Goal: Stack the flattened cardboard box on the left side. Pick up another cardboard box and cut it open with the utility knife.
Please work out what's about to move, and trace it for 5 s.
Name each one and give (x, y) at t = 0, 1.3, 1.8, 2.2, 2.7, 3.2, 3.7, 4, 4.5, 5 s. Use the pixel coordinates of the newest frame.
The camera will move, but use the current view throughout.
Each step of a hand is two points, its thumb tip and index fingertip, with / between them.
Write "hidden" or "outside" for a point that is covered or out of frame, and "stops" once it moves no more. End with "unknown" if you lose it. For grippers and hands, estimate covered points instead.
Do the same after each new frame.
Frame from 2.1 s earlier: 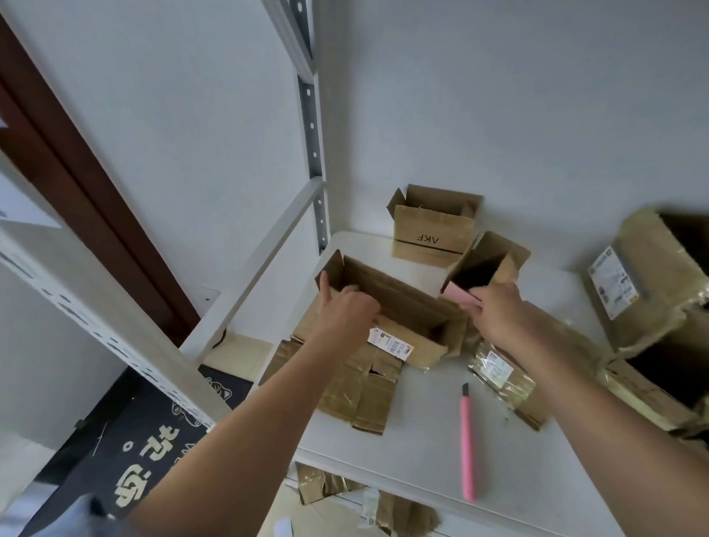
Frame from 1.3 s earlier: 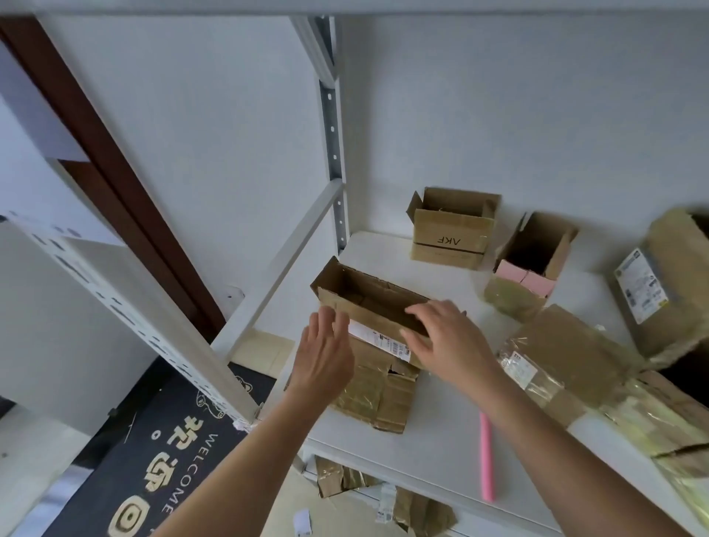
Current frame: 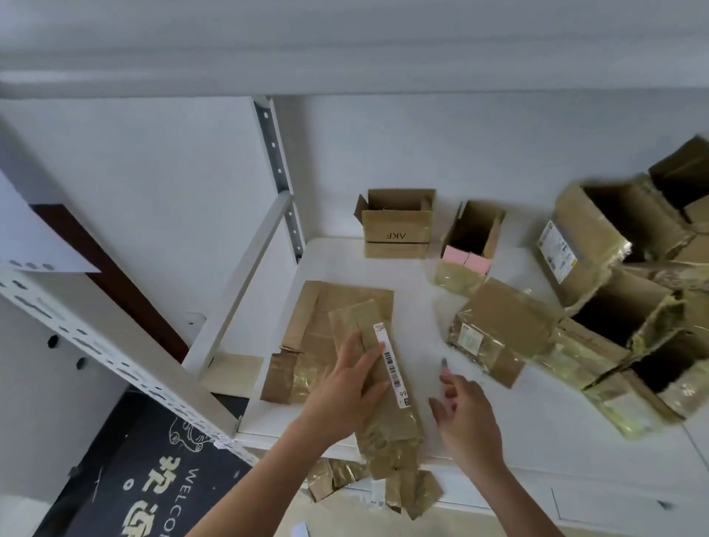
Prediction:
long cardboard box printed dezone: (377, 382) (421, 398) (419, 403) (422, 405) (420, 405) (438, 397) (489, 400) stops
pink utility knife: (446, 376) (432, 339) (424, 353) (419, 348) (451, 391) (560, 495) (669, 511) (629, 495) (618, 497) (645, 520)
left hand: (387, 380)/(383, 340) (403, 403)/(400, 360) (406, 402)/(398, 360) (404, 400)/(392, 353) (405, 400)/(389, 344) (420, 396)/(403, 362) (502, 418)/(508, 380) stops
right hand: (430, 396)/(436, 383) (416, 323)/(409, 322) (410, 343)/(400, 335) (403, 338)/(396, 337) (426, 380)/(423, 392) (518, 468)/(515, 484) (632, 463)/(632, 477) (596, 450)/(588, 445) (589, 454)/(580, 453) (601, 464)/(597, 468)

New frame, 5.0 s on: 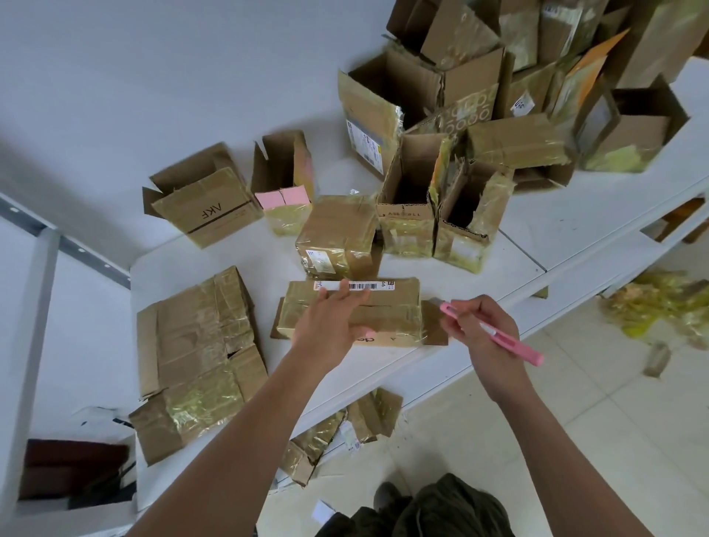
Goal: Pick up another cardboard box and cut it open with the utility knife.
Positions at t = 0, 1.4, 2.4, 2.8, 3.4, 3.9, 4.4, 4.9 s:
long cardboard box printed dezone: (354, 311) (364, 357) (358, 363) (359, 365) (358, 364) (362, 359) (377, 351) (349, 363)
pink utility knife: (490, 333) (440, 261) (436, 278) (439, 280) (436, 278) (468, 280) (411, 297) (418, 294)
left hand: (370, 326)/(367, 283) (371, 325)/(281, 316) (397, 333)/(351, 296) (397, 330)/(351, 296) (395, 331)/(350, 297) (394, 321)/(345, 297) (364, 287)/(318, 312) (320, 356)/(282, 357)
right hand: (453, 310)/(449, 316) (406, 249)/(399, 250) (404, 277)/(395, 278) (407, 287)/(401, 288) (403, 283)/(398, 286) (435, 277)/(431, 282) (428, 278)/(403, 263) (354, 345)/(324, 323)

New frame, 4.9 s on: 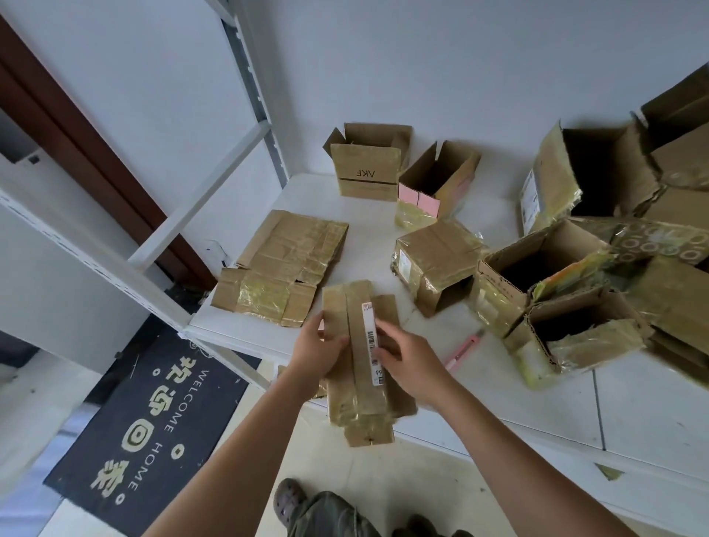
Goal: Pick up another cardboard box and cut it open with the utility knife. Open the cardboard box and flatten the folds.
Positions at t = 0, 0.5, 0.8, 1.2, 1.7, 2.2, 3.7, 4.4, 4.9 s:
long cardboard box printed dezone: (360, 357) (351, 354) (350, 354) (358, 349) (357, 353) (357, 355) (348, 311) (353, 311) (352, 316)
left hand: (346, 333)/(324, 311) (335, 347)/(328, 358) (334, 348)/(327, 356) (334, 347)/(326, 357) (353, 339)/(324, 337) (323, 338)/(328, 347) (328, 277)/(317, 245) (354, 278)/(330, 243) (335, 260)/(329, 260)
right hand: (373, 348)/(366, 314) (339, 347)/(361, 309) (341, 349)/(357, 323) (385, 345)/(379, 336) (369, 360)/(378, 327) (370, 361)/(375, 326) (382, 285)/(377, 258) (389, 282)/(385, 255) (379, 284)/(371, 261)

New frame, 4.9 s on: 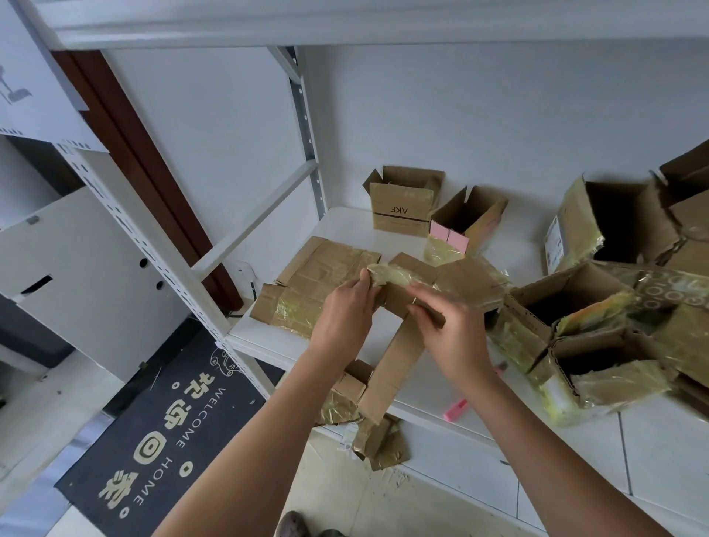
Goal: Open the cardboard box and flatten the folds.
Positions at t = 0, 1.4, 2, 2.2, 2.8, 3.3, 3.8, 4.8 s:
long cardboard box printed dezone: (388, 332) (393, 326) (346, 358) (344, 359) (335, 329) (324, 276) (322, 283) (316, 284)
left hand: (376, 280)/(369, 281) (334, 338)/(311, 307) (291, 373)/(279, 374) (293, 378)/(275, 364) (277, 335)/(280, 317) (295, 305)/(274, 301) (303, 313)/(288, 288) (298, 310)/(302, 284)
right hand: (414, 305)/(408, 284) (469, 290)/(466, 312) (403, 366)/(394, 349) (377, 378)/(380, 345) (379, 348)/(394, 329) (330, 290)/(360, 260) (327, 300)/(341, 281) (337, 303)/(338, 281)

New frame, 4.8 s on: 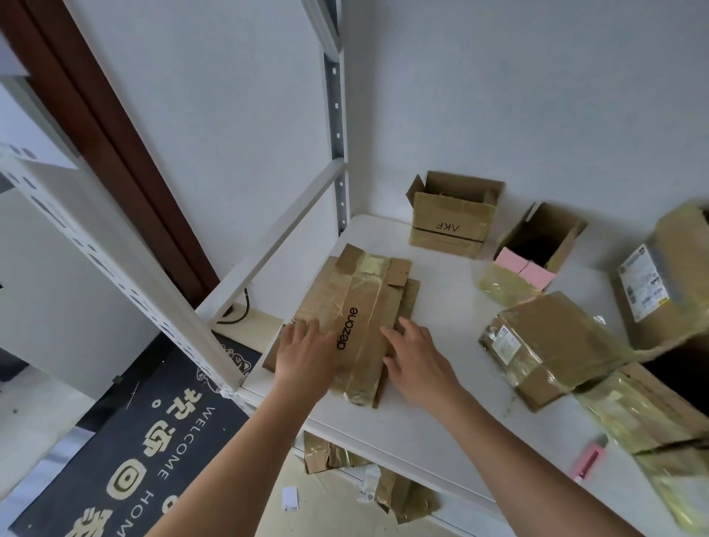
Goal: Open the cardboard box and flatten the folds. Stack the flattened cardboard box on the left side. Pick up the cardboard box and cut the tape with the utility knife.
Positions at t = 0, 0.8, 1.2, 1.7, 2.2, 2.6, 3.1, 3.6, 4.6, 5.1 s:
pink utility knife: (585, 463) (585, 463) (585, 463) (585, 463) (591, 494) (622, 513) (669, 469) (588, 446) (523, 459) outside
small taped cardboard box with white label: (551, 348) (539, 352) (489, 392) (530, 439) (538, 452) (520, 428) (541, 439) (492, 446) (482, 448) (491, 453)
left hand: (332, 358)/(336, 322) (451, 359)/(442, 337) (438, 334)/(442, 344) (520, 405)/(501, 377) (517, 435)/(513, 415) (494, 410)/(508, 387) (515, 435)/(526, 411) (486, 436)/(446, 420) (468, 434)/(442, 419) (466, 432)/(448, 368)
right hand: (385, 351)/(382, 320) (532, 388)/(513, 333) (528, 418)/(529, 372) (553, 511)/(538, 452) (622, 482)/(607, 467) (607, 483)/(600, 469) (611, 407)/(588, 401) (531, 401)/(530, 408) (487, 434)/(501, 442) (596, 529)/outside

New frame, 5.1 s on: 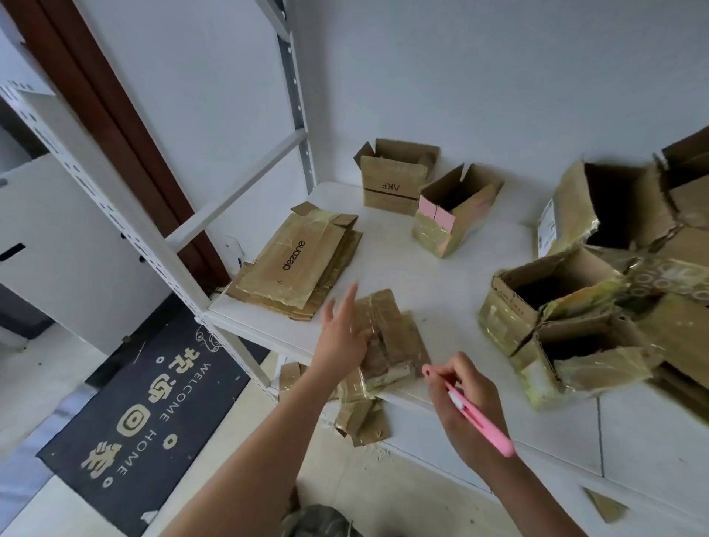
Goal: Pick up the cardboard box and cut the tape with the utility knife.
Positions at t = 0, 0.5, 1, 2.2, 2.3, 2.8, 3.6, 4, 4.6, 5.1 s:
pink utility knife: (469, 411) (469, 346) (468, 357) (497, 372) (481, 366) (485, 347) (497, 344) (480, 335) (484, 341) (498, 363)
small taped cardboard box with white label: (382, 343) (378, 335) (377, 334) (377, 336) (377, 337) (377, 338) (399, 351) (388, 360) stops
left hand: (366, 330)/(357, 284) (378, 317)/(369, 298) (395, 346)/(390, 297) (392, 346)/(389, 298) (391, 346)/(388, 297) (394, 342)/(392, 299) (408, 347)/(409, 302) (401, 361)/(398, 313) (397, 363)/(396, 312) (396, 362)/(394, 316)
right hand: (427, 373)/(434, 385) (439, 320)/(438, 322) (436, 332)/(434, 337) (449, 346)/(449, 359) (435, 343)/(436, 354) (445, 321)/(446, 330) (456, 321)/(456, 324) (435, 321)/(436, 329) (439, 333)/(439, 342) (442, 352)/(448, 363)

